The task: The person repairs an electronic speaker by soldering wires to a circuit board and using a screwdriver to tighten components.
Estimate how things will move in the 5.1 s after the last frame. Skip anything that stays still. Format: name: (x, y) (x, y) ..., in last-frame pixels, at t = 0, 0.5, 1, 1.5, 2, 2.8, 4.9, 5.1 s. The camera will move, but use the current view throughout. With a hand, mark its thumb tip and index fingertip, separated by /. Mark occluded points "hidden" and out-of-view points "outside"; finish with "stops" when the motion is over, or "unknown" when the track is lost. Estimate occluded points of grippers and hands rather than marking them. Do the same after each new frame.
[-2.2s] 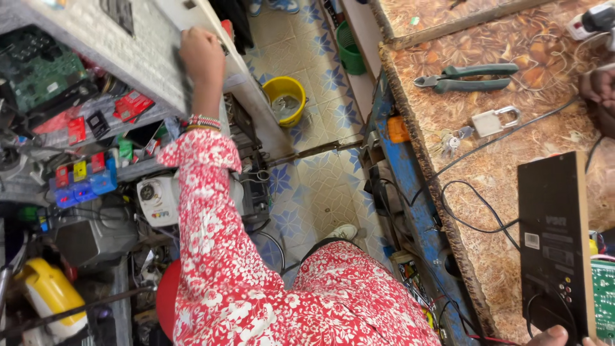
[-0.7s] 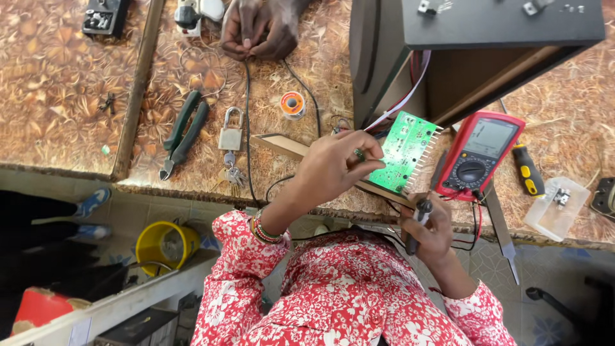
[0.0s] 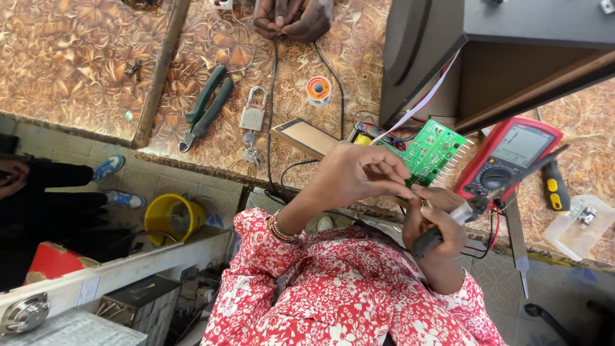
speaker back panel with circuit board: (384, 159) (393, 164) (379, 161) (377, 162) (376, 162) (374, 161) hidden (348, 175)
soldering iron: (465, 212) (472, 222) (462, 232) (462, 231) (462, 230) (459, 231) hidden hidden
left hand: (408, 192)/(408, 176) (415, 177)/(418, 167) (432, 164)/(434, 162) (432, 167)/(434, 162) (433, 171)/(438, 169) (433, 170)/(439, 166) (41, 297)/(56, 300) (119, 242)/(128, 249)
right hand: (407, 193)/(419, 209) (414, 201)/(432, 219) (405, 216)/(425, 226) (404, 217)/(422, 225) stops

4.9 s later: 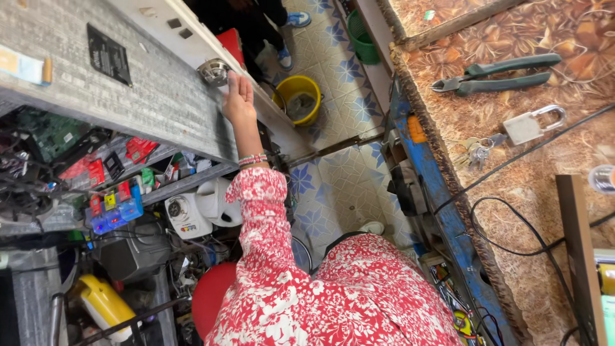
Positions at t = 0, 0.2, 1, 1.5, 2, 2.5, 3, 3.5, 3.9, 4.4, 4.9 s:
speaker back panel with circuit board: hidden (608, 296) (612, 319) outside (608, 313) (607, 307) outside outside outside outside outside
left hand: (233, 74)/(233, 84) (307, 95)/(301, 105) outside outside outside outside (598, 194)/(604, 158) (573, 196)/(582, 196) outside outside outside

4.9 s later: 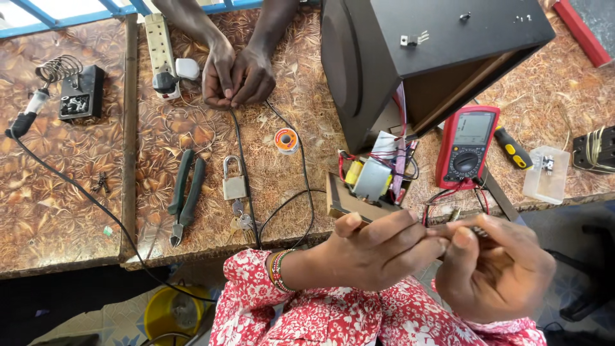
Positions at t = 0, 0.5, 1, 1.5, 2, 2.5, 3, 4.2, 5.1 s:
speaker back panel with circuit board: (375, 192) (392, 207) (416, 209) (410, 199) (400, 196) (402, 192) (402, 191) (393, 188) (385, 186)
small transistor chip: (478, 232) (466, 199) (458, 177) (452, 160) (383, 135) hidden hidden hidden hidden
left hand: (428, 241)/(429, 235) (345, 201)/(343, 189) (393, 219)/(382, 209) (401, 215)/(399, 210) (394, 212)/(390, 213) (397, 208)/(391, 204) (394, 209)/(390, 205) (394, 204)/(387, 200) (384, 202)/(380, 202)
right hand: (472, 223)/(491, 213) (517, 210)/(548, 203) (543, 203)/(554, 206) (459, 167)/(461, 152) (393, 136)/(385, 132) (387, 136)/(382, 129) (390, 136)/(384, 127) (369, 141)/(376, 142) (382, 137)/(375, 141)

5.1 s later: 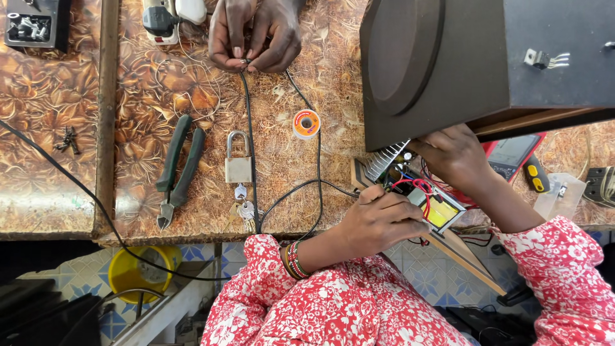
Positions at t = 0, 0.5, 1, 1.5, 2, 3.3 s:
speaker back panel with circuit board: (432, 213) (434, 211) (433, 215) (431, 214) (437, 217) (422, 246)
left hand: (430, 232)/(421, 228) (433, 227)/(424, 225) (431, 228)/(422, 227) (430, 231)/(423, 227) (433, 239)/(424, 226) (388, 241)/(378, 234)
right hand: (421, 145)/(411, 147) (415, 142)/(410, 143) (407, 146)/(411, 148) (413, 161)/(408, 154) (426, 163)/(419, 159) (611, 293)/(543, 236)

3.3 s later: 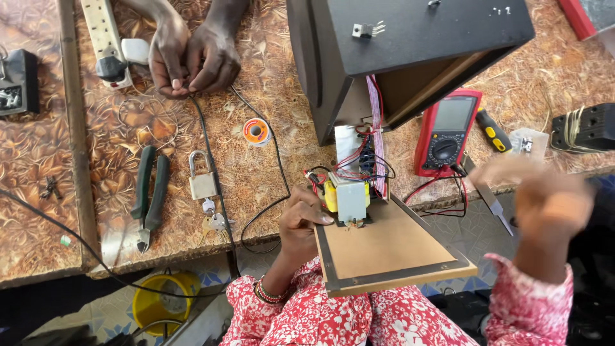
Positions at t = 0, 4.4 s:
speaker back panel with circuit board: (370, 221) (359, 214)
black and yellow screwdriver: (491, 128) (463, 153)
left hand: (338, 222)/(326, 218) (314, 255)/(322, 233)
right hand: (536, 228)/(479, 189) (500, 161)/(491, 136)

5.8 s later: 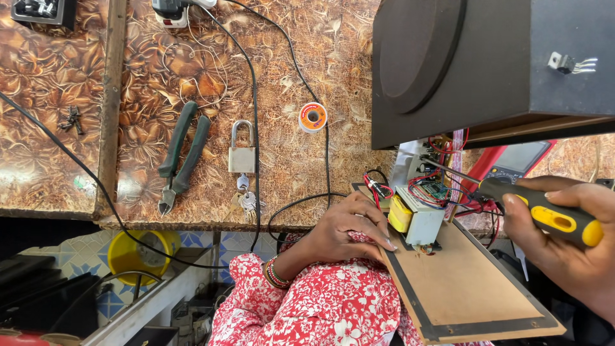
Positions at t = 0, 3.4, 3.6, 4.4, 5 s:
black and yellow screwdriver: (514, 197) (501, 180) (501, 175) (496, 184) (496, 192)
right hand: (510, 209)/(552, 194) (532, 212)/(520, 169) (506, 198)/(561, 189) (498, 223)/(534, 166) (515, 219)/(533, 196)

